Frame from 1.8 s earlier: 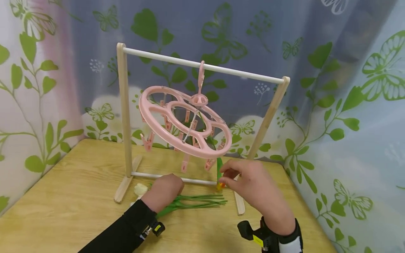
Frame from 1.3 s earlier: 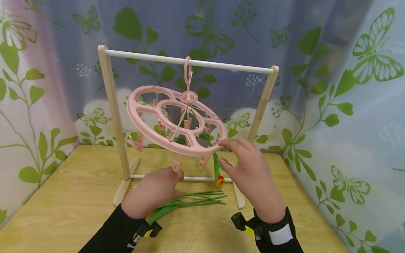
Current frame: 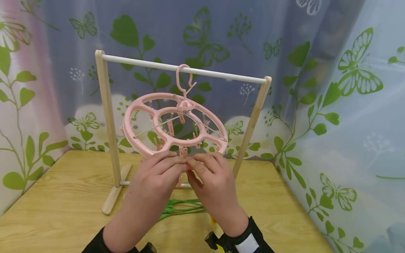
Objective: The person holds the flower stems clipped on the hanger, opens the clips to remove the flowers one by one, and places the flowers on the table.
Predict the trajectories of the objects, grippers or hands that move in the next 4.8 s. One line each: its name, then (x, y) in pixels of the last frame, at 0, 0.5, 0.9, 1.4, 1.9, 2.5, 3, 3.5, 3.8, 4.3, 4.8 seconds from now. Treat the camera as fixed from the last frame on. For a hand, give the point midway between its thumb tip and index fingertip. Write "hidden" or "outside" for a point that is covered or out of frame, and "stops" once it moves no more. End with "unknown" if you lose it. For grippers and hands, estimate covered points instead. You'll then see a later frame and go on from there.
orange artificial tulip: (197, 190) (197, 190) (197, 190) (197, 190) (197, 190) (181, 189) (172, 180) (169, 185) (169, 186) (177, 180) (176, 181)
left hand: (186, 167) (173, 161) (163, 160) (156, 155) (180, 177) (179, 190) (168, 189) (164, 195) (165, 188) (172, 179) (171, 180)
right hand: (188, 163) (193, 160) (202, 158) (207, 156) (200, 158) (201, 154) (202, 152) (197, 157) (199, 155) (209, 157) (195, 165)

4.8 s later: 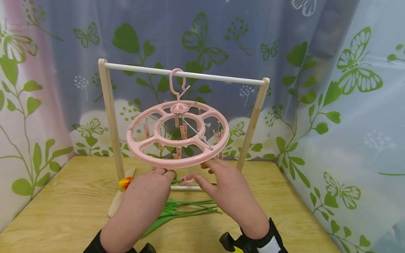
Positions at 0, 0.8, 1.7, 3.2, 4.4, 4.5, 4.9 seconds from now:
orange artificial tulip: (175, 181) (175, 182) (174, 184) (169, 193) (169, 185) stops
left hand: (173, 182) (174, 180) (174, 182) (168, 191) (173, 186) stops
right hand: (196, 167) (189, 176) (188, 178) (188, 174) (198, 183) stops

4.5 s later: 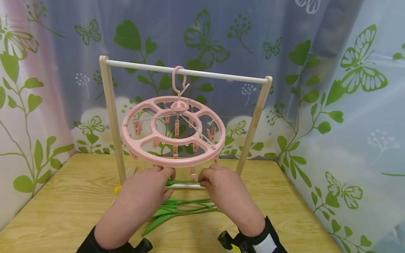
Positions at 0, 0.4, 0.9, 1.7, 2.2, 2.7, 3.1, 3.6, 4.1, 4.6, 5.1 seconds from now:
orange artificial tulip: (171, 183) (171, 181) (172, 181) (173, 184) (173, 184) (173, 185) (173, 185) (173, 186) (173, 187) (174, 189) (176, 191)
right hand: (199, 181) (199, 179) (196, 179) (196, 181) (196, 181) (195, 183) (195, 183) (194, 183) (194, 185) (194, 186) (194, 188)

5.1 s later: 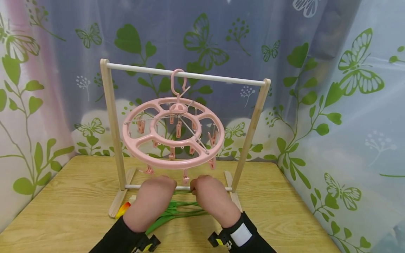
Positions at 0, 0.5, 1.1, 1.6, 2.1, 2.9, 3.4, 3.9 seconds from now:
orange artificial tulip: (175, 193) (176, 196) (175, 197) (176, 200) (176, 202) stops
left hand: (170, 186) (169, 187) (170, 188) (171, 191) (171, 198) stops
right hand: (193, 190) (193, 192) (194, 193) (194, 195) (193, 196) (193, 199) stops

